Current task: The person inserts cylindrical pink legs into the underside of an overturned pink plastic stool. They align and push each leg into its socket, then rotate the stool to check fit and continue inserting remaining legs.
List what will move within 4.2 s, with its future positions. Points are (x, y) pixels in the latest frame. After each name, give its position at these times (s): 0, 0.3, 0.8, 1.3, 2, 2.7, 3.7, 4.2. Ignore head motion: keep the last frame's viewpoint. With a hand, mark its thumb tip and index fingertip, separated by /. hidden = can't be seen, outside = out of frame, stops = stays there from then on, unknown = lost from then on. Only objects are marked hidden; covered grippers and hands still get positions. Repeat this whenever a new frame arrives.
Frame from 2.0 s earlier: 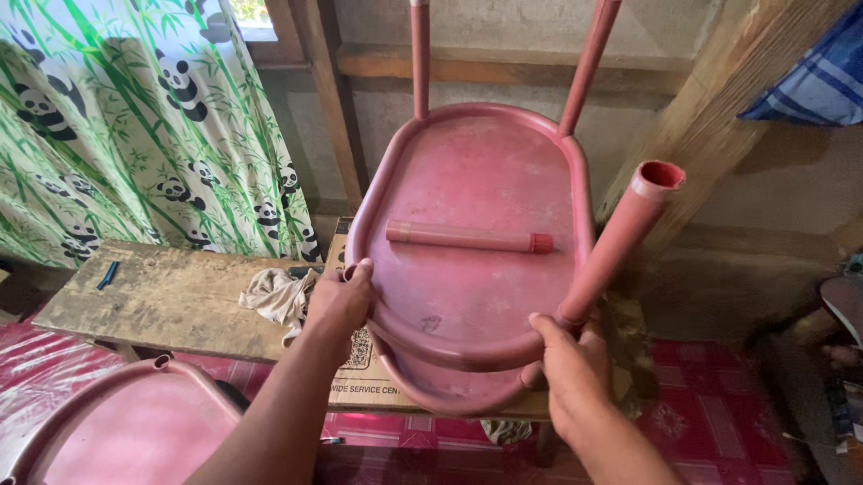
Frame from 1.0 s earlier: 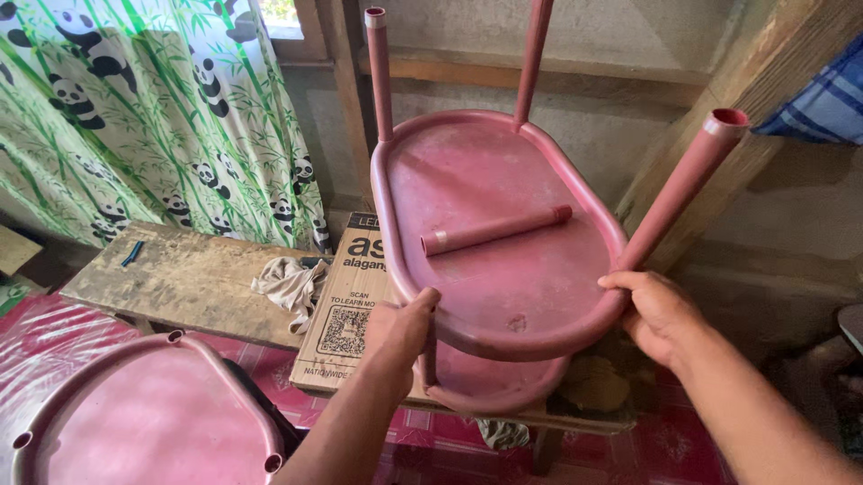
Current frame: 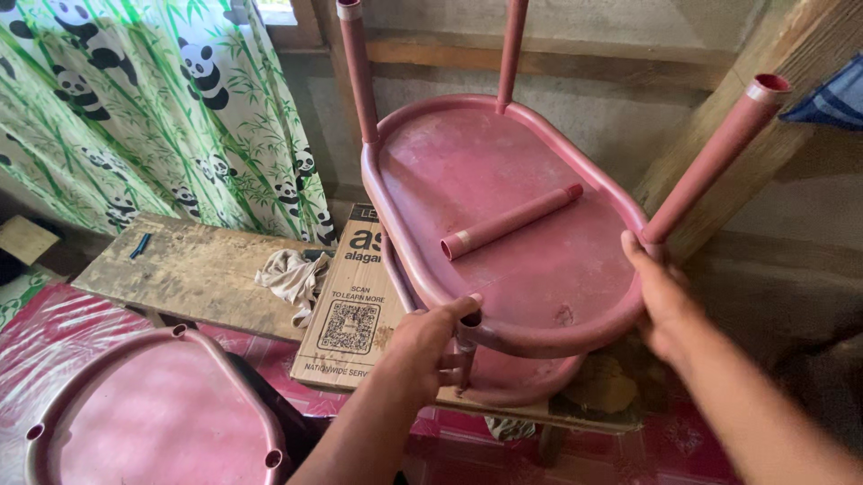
pink plastic two-tier stool: (499, 234) (505, 232) (494, 236) (489, 236) (476, 223) (488, 217) (473, 210) (477, 212)
left hand: (476, 296)/(474, 320) (430, 261)/(432, 297) (395, 229)/(409, 238) (398, 234)/(405, 244) (420, 251)/(431, 266) (402, 221)/(403, 234) (307, 227)/(328, 257) (361, 170)/(358, 184)
right hand: (628, 236)/(628, 238) (581, 301)/(555, 328) (487, 318)/(478, 328) (476, 333)/(480, 332) (543, 315)/(534, 321) (551, 310)/(544, 320) (551, 304)/(543, 321) (563, 312)/(551, 315)

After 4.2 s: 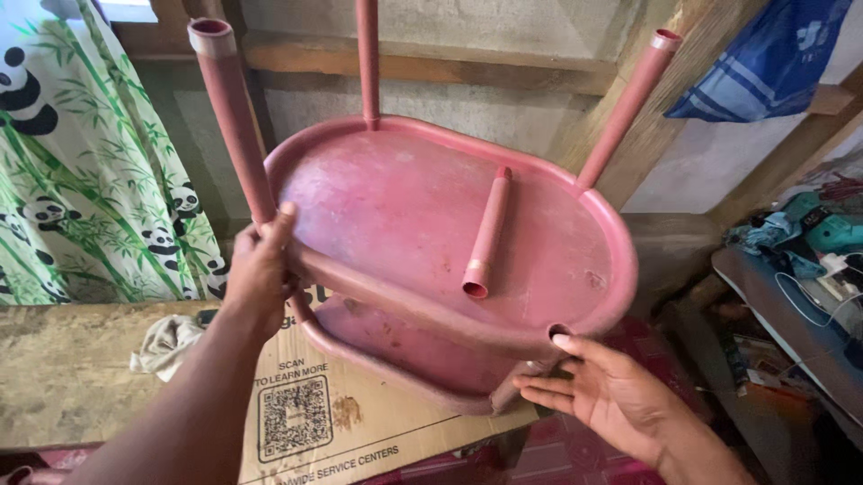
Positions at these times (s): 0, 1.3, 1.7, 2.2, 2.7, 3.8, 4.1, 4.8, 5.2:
left hand: (290, 209)/(279, 225) (277, 264)/(271, 270) (298, 304)/(288, 315) (323, 321)/(319, 341) (334, 319)/(297, 337) (228, 334)/(250, 324) (268, 303)/(270, 302) (342, 309)/(269, 303) (326, 310)/(255, 300)
right hand: (566, 338)/(549, 342) (582, 316)/(557, 327) (599, 298)/(572, 305) (610, 282)/(578, 282) (607, 261)/(572, 276) (617, 249)/(585, 272) (608, 263)/(582, 280) (589, 268)/(572, 285) (594, 263)/(582, 279)

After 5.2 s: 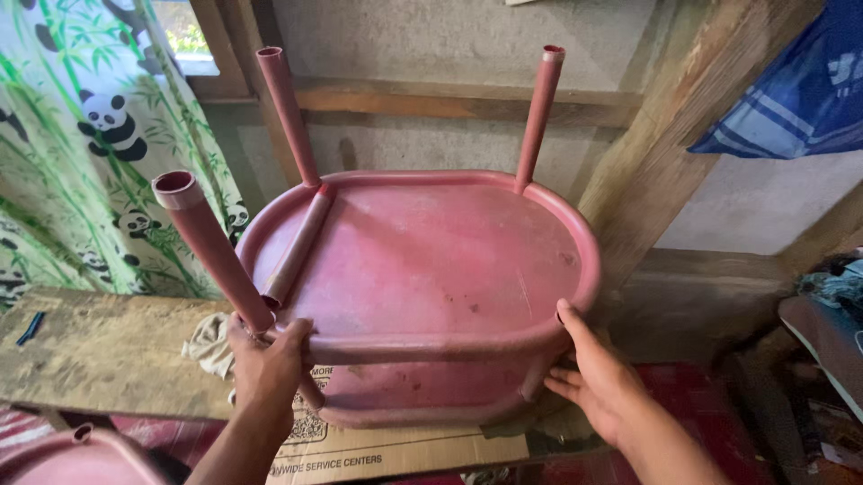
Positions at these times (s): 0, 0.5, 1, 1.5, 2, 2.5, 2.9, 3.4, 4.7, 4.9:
pink plastic two-tier stool: (418, 272) (423, 267) (419, 271) (421, 269) (406, 272) (432, 263) (442, 272) (440, 266) (453, 275) (471, 271)
pink cylindrical leg tube: (299, 245) (299, 245) (299, 245) (299, 245) (299, 245) (299, 245) (299, 245) (362, 212) (609, 253) (666, 219)
left hand: (307, 323)/(254, 309) (305, 309)/(266, 286) (325, 314)/(326, 314) (377, 330)/(396, 351) (379, 329)/(404, 351) (383, 321)/(389, 333) (412, 321)/(411, 337) (336, 265)/(318, 261) (492, 246)/(493, 214) (518, 190)/(474, 180)
right hand: (564, 303)/(567, 317) (562, 317)/(577, 337) (562, 317)/(553, 328) (565, 314)/(553, 326) (564, 321)/(553, 331) (570, 320)/(558, 336) (575, 292)/(565, 313) (570, 295)/(563, 310) (561, 307)/(549, 272) (566, 300)/(553, 269)

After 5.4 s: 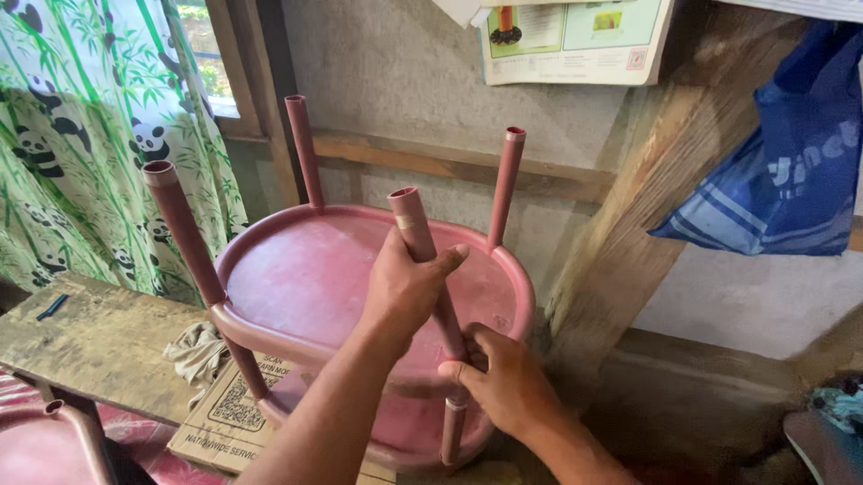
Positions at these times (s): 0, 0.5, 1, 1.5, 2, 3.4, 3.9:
pink cylindrical leg tube: (431, 279) (439, 281) (454, 279) (460, 286) (467, 279) (468, 291) (468, 288)
left hand: (458, 249)/(432, 251) (472, 276)/(437, 275) (480, 301)/(453, 291) (484, 301)/(452, 281) (489, 318)/(460, 295) (487, 319)/(464, 293) (487, 312)/(466, 291)
right hand: (446, 368)/(458, 353) (450, 362)/(461, 345) (457, 360)/(465, 344) (459, 368)/(463, 344) (461, 364)/(467, 352) (458, 358)/(464, 334) (465, 363)/(464, 339)

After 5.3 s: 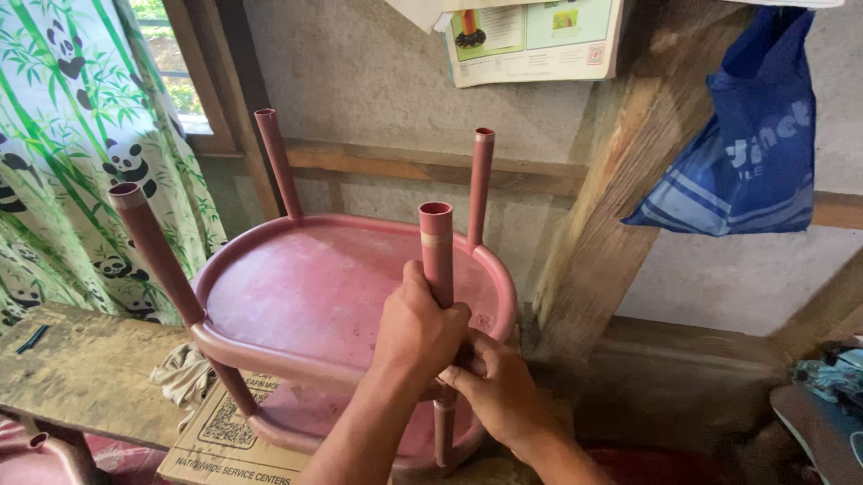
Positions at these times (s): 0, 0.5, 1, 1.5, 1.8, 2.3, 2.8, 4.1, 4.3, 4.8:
left hand: (459, 303)/(431, 286) (476, 318)/(438, 294) (466, 308)/(427, 277) (461, 297)/(429, 272) (460, 303)/(436, 293) (470, 302)/(439, 290) (461, 294)/(427, 274) (468, 292)/(405, 241) (463, 284)/(415, 287) (459, 286)/(415, 276)

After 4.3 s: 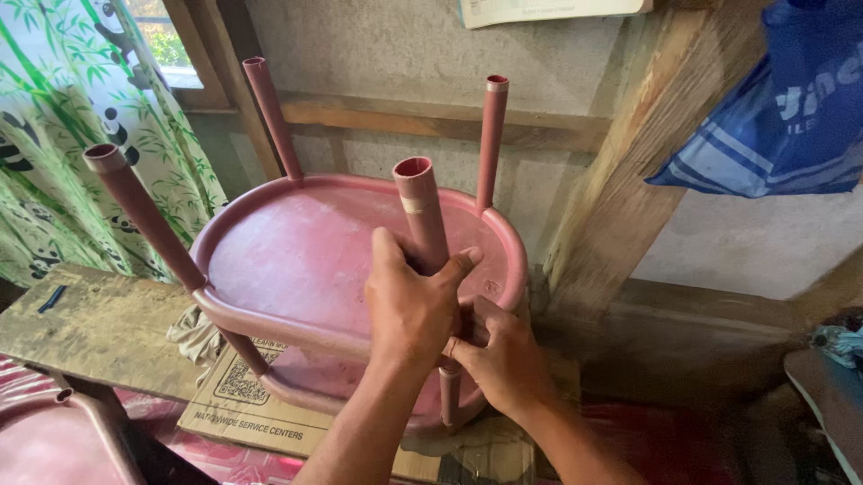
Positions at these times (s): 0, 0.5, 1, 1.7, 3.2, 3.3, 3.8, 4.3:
pink cylindrical leg tube: (431, 260) (429, 262) (436, 260) (445, 257) (439, 252) (442, 252) (444, 251) (448, 249)
left hand: (471, 253)/(418, 256) (466, 255)/(418, 244) (464, 265)/(416, 250) (458, 273)/(430, 239) (462, 265)/(426, 231) (459, 268)/(430, 245) (459, 266)/(431, 236) (456, 263)/(436, 234)

